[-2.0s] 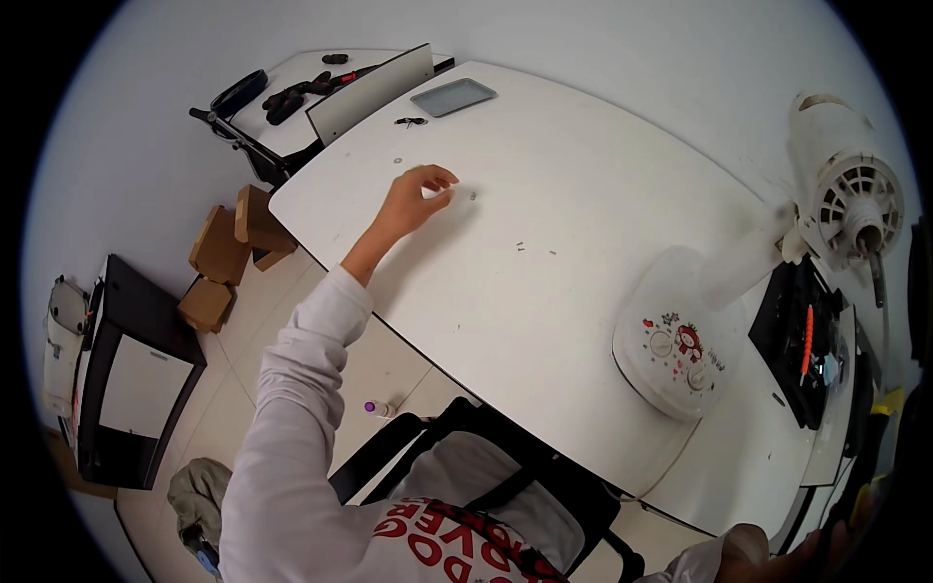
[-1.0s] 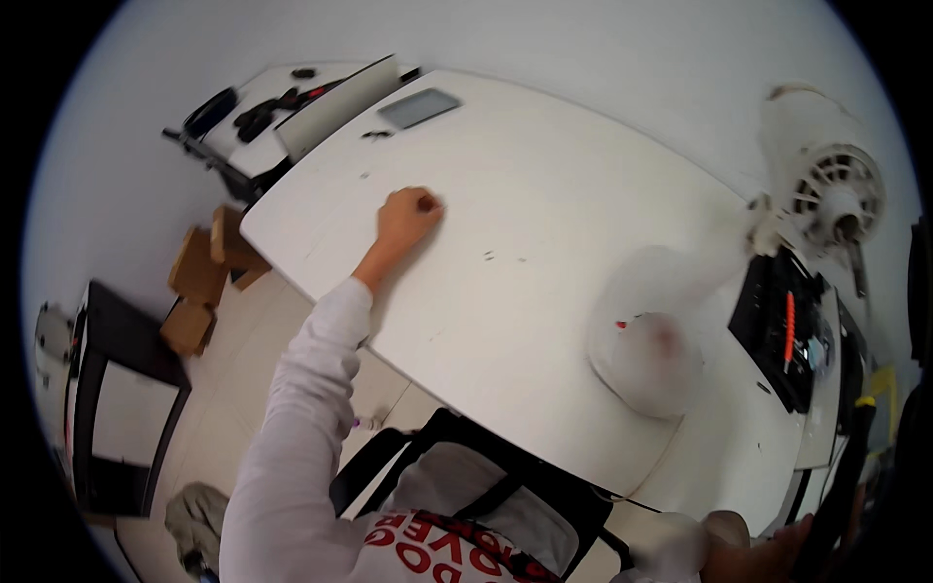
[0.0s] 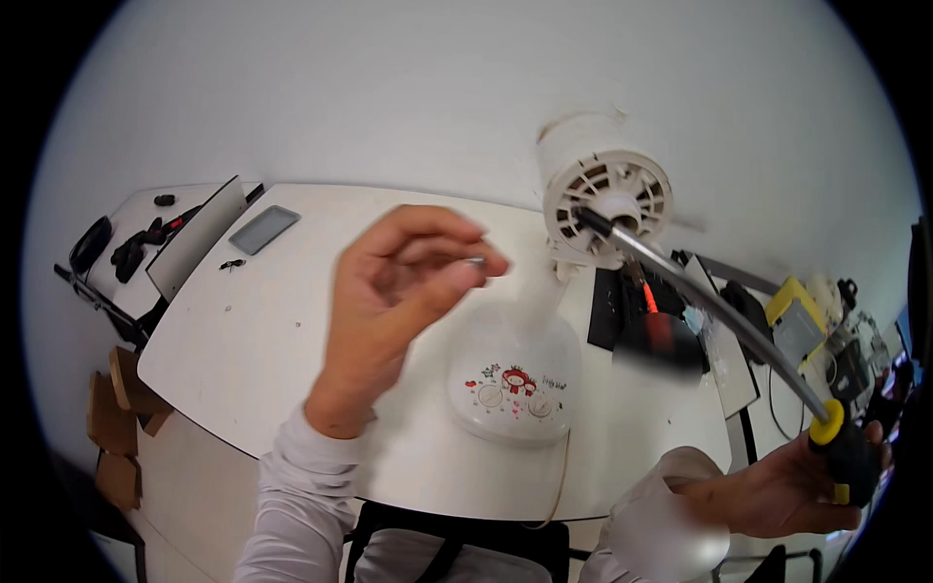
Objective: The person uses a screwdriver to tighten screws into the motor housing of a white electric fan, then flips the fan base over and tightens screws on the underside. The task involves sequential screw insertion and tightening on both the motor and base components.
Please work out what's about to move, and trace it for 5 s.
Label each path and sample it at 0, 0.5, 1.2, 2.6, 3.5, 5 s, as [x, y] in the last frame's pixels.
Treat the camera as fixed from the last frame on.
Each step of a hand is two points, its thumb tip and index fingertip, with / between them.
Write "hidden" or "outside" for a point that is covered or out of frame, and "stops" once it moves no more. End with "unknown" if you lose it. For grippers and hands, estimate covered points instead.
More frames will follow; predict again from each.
black and yellow screwdriver: [827, 423] [774, 385] [737, 367] [728, 396] [724, 376] [801, 379]
small silver screw: [477, 261] [519, 268] [500, 246] [477, 272] [493, 261] [649, 202]
left hand: [470, 274]/[469, 236] [499, 266]/[511, 253] [465, 246]/[496, 237] [476, 268]/[469, 266] [484, 259]/[485, 261] [537, 306]/[546, 266]

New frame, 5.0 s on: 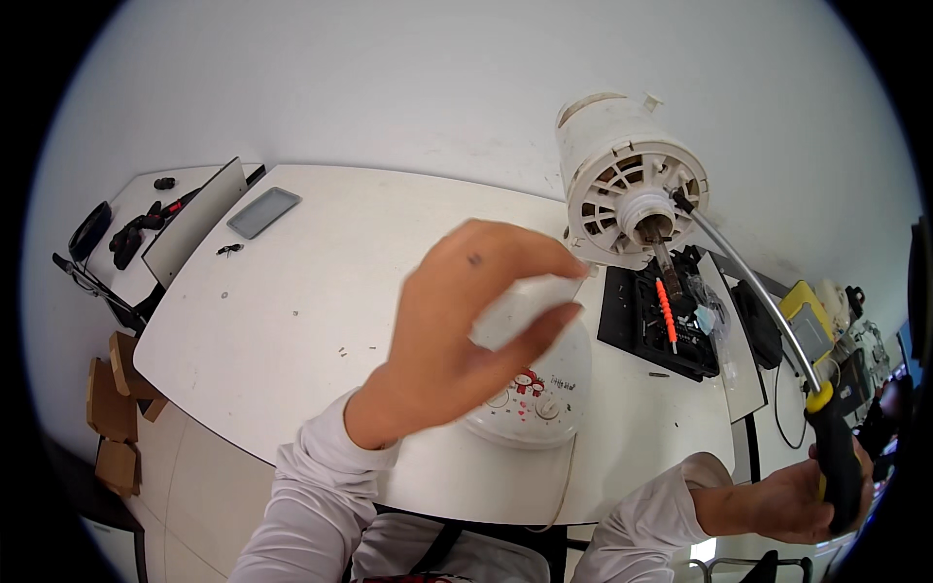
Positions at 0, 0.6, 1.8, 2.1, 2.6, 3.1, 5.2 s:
black and yellow screwdriver: [819, 398] [796, 350] [771, 363] [770, 361] [756, 370] [763, 368] [770, 374]
small silver screw: [672, 194] [660, 169] stops
left hand: [552, 310]/[566, 266] [591, 357]/[658, 314] [631, 293]/[681, 271] [630, 297]/[681, 269] [630, 313]/[684, 270] [637, 315]/[688, 269] [636, 327]/[686, 273]
right hand: [827, 520]/[866, 462] [809, 488]/[863, 455] [757, 522]/[834, 482] [785, 515]/[858, 485] [774, 520]/[847, 475] [754, 544]/[833, 514] [758, 544]/[822, 525]

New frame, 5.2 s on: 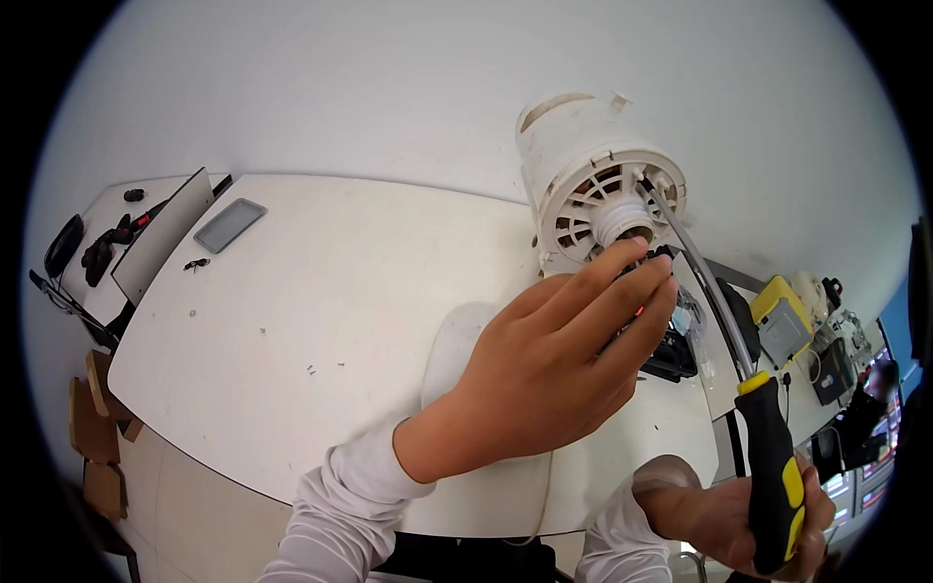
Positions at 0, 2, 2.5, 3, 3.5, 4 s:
black and yellow screwdriver: [754, 385] hidden hidden [802, 409] [770, 422] [763, 411]
small silver screw: [262, 331] hidden [249, 337] [281, 323] [468, 246] [495, 251]
left hand: [611, 341]/[663, 285] [262, 328]/[259, 325] [254, 331]/[257, 326] [264, 321]/[262, 321] [459, 253]/[463, 229] [484, 260]/[489, 232]

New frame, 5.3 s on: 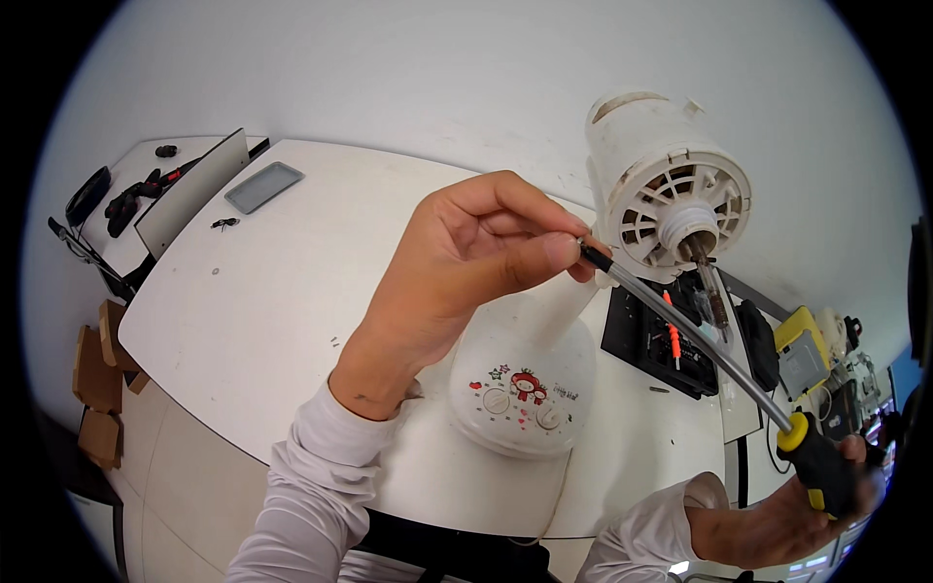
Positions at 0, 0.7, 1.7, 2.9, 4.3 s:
black and yellow screwdriver: [793, 433] [778, 422] [750, 393] [773, 437] [769, 410]
small silver screw: [579, 242] [559, 214] [521, 176] [581, 230] [644, 200]
left hand: [571, 251]/[563, 232] [530, 199]/[561, 204] [486, 168]/[510, 173] [547, 209]/[592, 227] [586, 243]/[624, 238]
right hand: [828, 515]/[860, 467] [810, 531]/[854, 493] [777, 519]/[831, 486] [807, 538]/[847, 514] unknown

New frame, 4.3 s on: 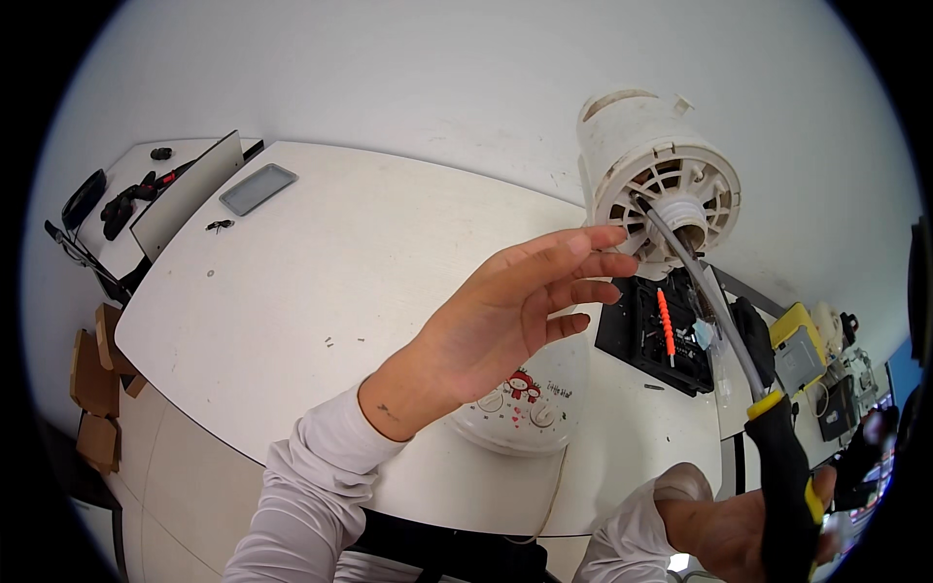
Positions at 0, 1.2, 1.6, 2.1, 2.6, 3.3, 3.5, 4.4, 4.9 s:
black and yellow screwdriver: [765, 405] [679, 421] [688, 423] [667, 424] [670, 425] [666, 414] [672, 412] [687, 396] [676, 403]
small silver screw: [636, 197] [632, 190] [637, 191] [627, 187] [638, 192] [615, 182] [616, 181] [608, 175] [614, 182]
left hand: [577, 239]/[616, 235] [683, 478]/[701, 461] [661, 530]/[708, 490] [663, 522]/[714, 478] [650, 531]/[692, 477] [632, 533]/[700, 473] [656, 511]/[697, 472] [690, 464]/[708, 432] [680, 477]/[699, 447]

